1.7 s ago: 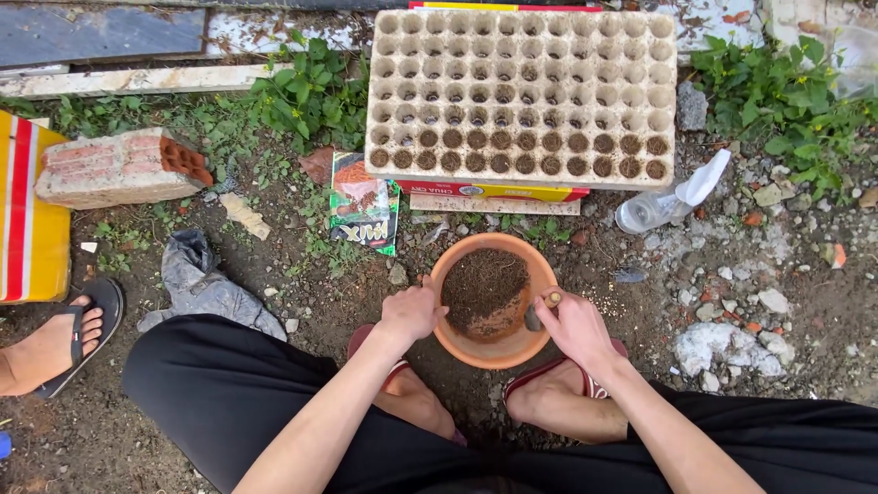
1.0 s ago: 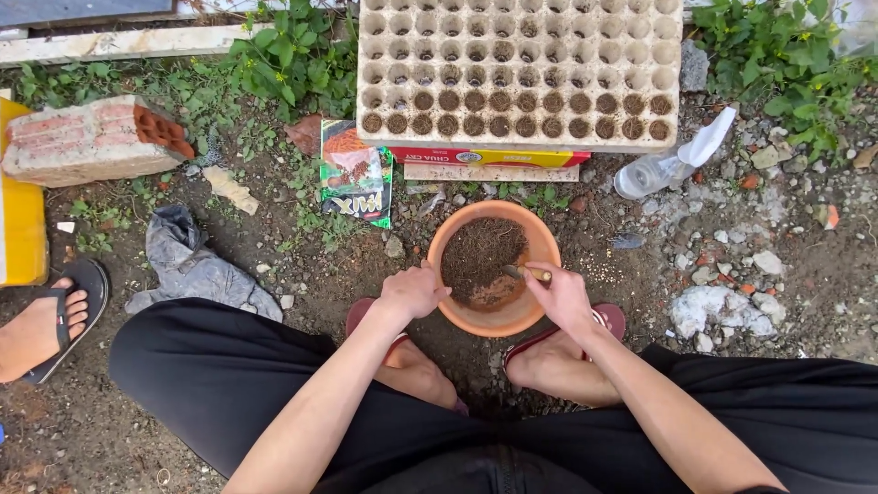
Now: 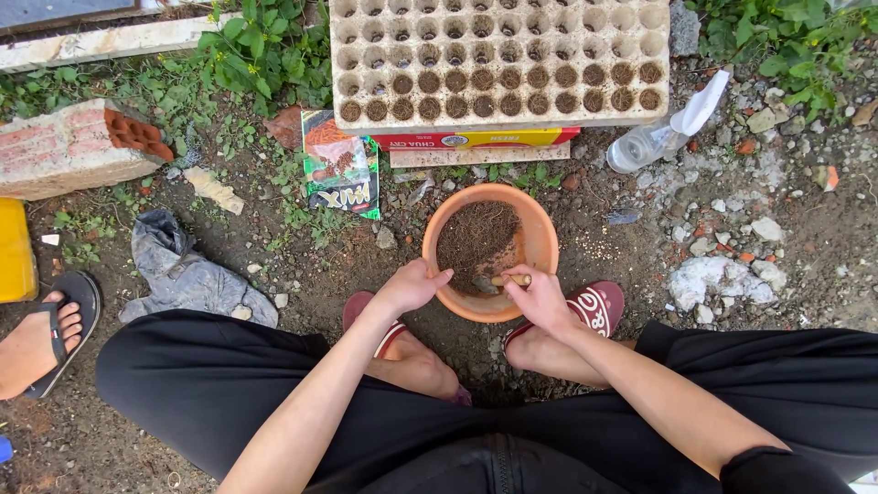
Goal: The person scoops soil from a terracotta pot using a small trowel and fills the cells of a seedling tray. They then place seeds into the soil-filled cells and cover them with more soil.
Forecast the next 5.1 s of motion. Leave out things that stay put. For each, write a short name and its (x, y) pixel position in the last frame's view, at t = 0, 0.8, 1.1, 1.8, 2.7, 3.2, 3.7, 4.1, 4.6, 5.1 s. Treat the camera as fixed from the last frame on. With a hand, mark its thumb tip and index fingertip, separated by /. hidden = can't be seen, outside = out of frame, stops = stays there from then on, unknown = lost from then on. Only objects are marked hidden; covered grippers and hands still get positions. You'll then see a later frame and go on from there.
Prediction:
small trowel with wooden handle: (502, 280) (510, 277) (526, 249) (454, 80) (421, 49) (406, 91) (447, 73) (446, 85) (430, 85) (459, 88)
left hand: (457, 273)/(430, 273) (439, 269)/(420, 272) (411, 243)/(387, 235) (365, 202)/(346, 187) (372, 203)/(351, 186) (374, 204)/(353, 185) (377, 207)/(356, 186) stops
right hand: (507, 284)/(501, 277) (529, 266)/(518, 268) (550, 235)/(536, 235) (477, 77)/(467, 77) (432, 47)/(424, 39) (417, 107)/(406, 93) (467, 75)/(459, 66) (464, 78)/(458, 80) (453, 80)/(444, 80) (490, 81)/(479, 84)

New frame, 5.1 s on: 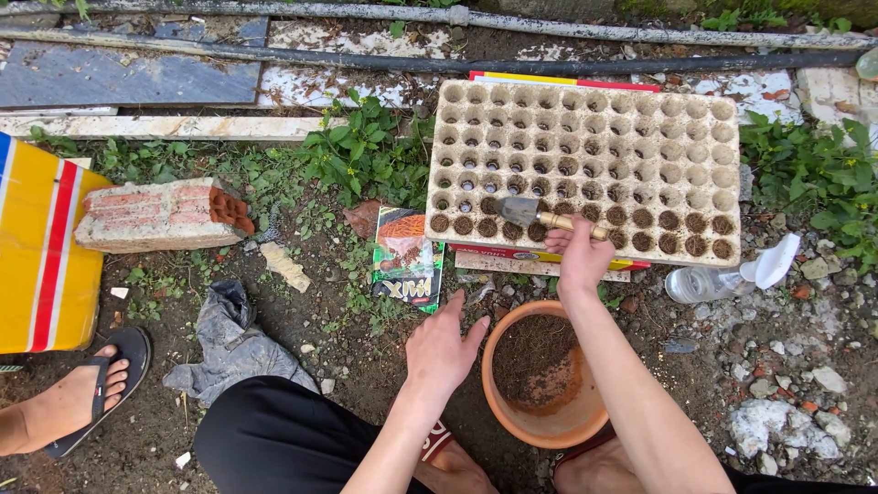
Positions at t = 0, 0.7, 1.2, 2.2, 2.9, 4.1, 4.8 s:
small trowel with wooden handle: (547, 218) (530, 228) (525, 235) (522, 239) (533, 238) (523, 235) (583, 243)
left hand: (482, 321)/(457, 296) (488, 322)/(471, 304) (492, 326)/(475, 304) (492, 327)/(475, 304) (483, 325)/(485, 330) (495, 324)/(490, 330) (502, 329)/(496, 330)
right hand: (578, 218)/(566, 217) (557, 230)/(548, 229) (549, 241)/(543, 240) (549, 244)/(540, 249) (560, 244)/(552, 244) (549, 245)/(535, 239) (616, 261)/(611, 249)

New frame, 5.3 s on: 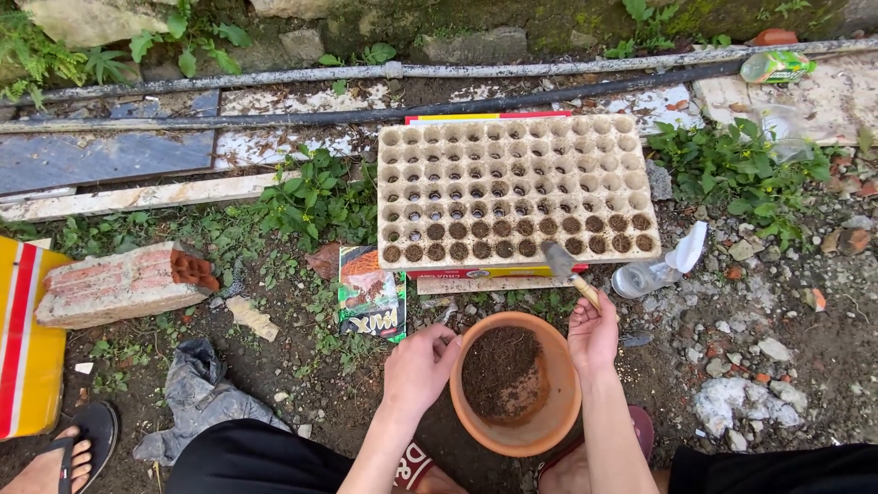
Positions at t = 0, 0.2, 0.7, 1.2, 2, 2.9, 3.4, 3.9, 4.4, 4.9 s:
small trowel with wooden handle: (573, 277) (587, 281) (573, 287) (585, 301) (615, 299) (523, 385) (490, 396) (504, 372) (489, 402) (528, 386)
left hand: (456, 342)/(452, 345) (454, 345)/(453, 346) (464, 349)/(462, 352) (466, 351)/(464, 353) (461, 347)/(459, 350) (506, 381)/(518, 399) (487, 379)/(487, 402) (434, 375)/(423, 372) (432, 379)/(432, 387) (461, 424)/(449, 442)
right hand: (603, 294)/(595, 289) (615, 301)/(602, 295) (591, 311)/(588, 307) (576, 323)/(584, 318) (590, 316)/(588, 321) (518, 406)/(511, 441) (488, 450)/(488, 402) (515, 382)/(512, 368) (505, 416)/(491, 407) (530, 391)/(530, 382)

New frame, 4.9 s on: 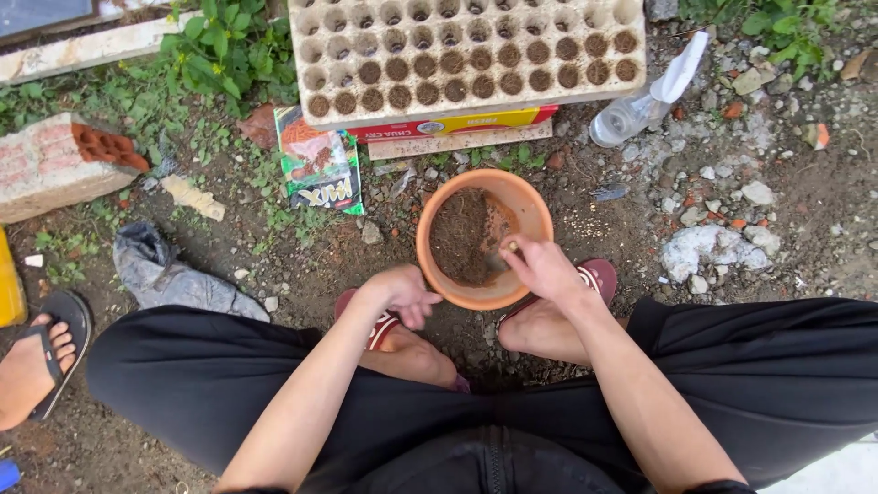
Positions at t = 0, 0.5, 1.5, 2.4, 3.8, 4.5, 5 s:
small trowel with wooden handle: (502, 254) (492, 271) (518, 233) (469, 262) (495, 227) (489, 236) (517, 220)
left hand: (435, 297)/(425, 315) (416, 241)/(408, 246) (434, 297)/(414, 310) (426, 268)/(423, 273) (431, 280)/(428, 292) (432, 280)/(429, 294) (436, 281)/(435, 291)
right hand: (504, 258)/(504, 249) (495, 283)/(486, 272) (518, 247)/(511, 233) (472, 268)/(469, 258) (493, 227)/(496, 224) (487, 239)/(489, 237) (519, 220)/(519, 217)

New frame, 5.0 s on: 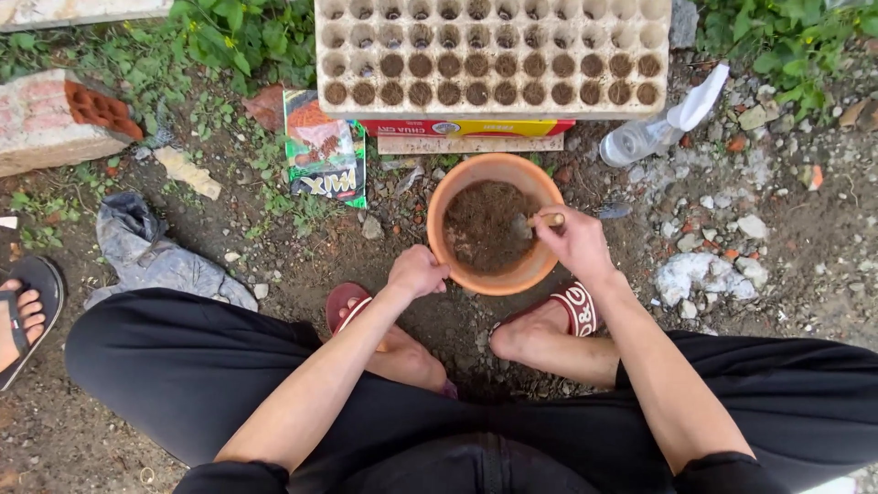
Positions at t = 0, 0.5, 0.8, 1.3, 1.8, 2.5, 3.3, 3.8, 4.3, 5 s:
small trowel with wooden handle: (538, 222) (504, 248) (502, 254) (520, 248) (517, 244) (478, 245) (504, 238) (537, 220) (509, 235) (522, 218)
right hand: (539, 222)/(540, 219) (505, 261)/(505, 256) (500, 277)/(498, 268) (517, 260)/(516, 254) (515, 251)/(514, 244) (483, 257)/(476, 250) (503, 247)/(500, 240) (534, 222)/(532, 218) (511, 241)/(502, 236) (519, 219)/(517, 212)

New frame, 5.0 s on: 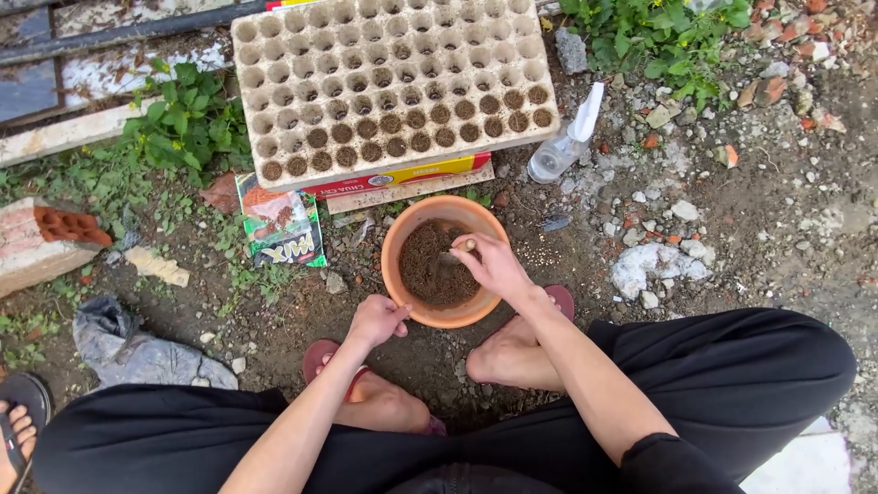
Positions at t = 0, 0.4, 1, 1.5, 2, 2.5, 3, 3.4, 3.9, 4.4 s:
small trowel with wooden handle: (460, 251) (472, 240) (477, 243) (456, 271) (461, 262) (468, 245) (467, 256) (472, 247) (457, 262) (452, 274)
right hand: (456, 253)/(454, 247) (468, 249)/(466, 241) (478, 242)/(478, 239) (454, 270)/(452, 270) (461, 255)/(458, 257) (468, 245)/(466, 244) (467, 250)/(465, 253) (474, 241)/(476, 249) (458, 266)/(454, 263) (456, 270)/(450, 273)

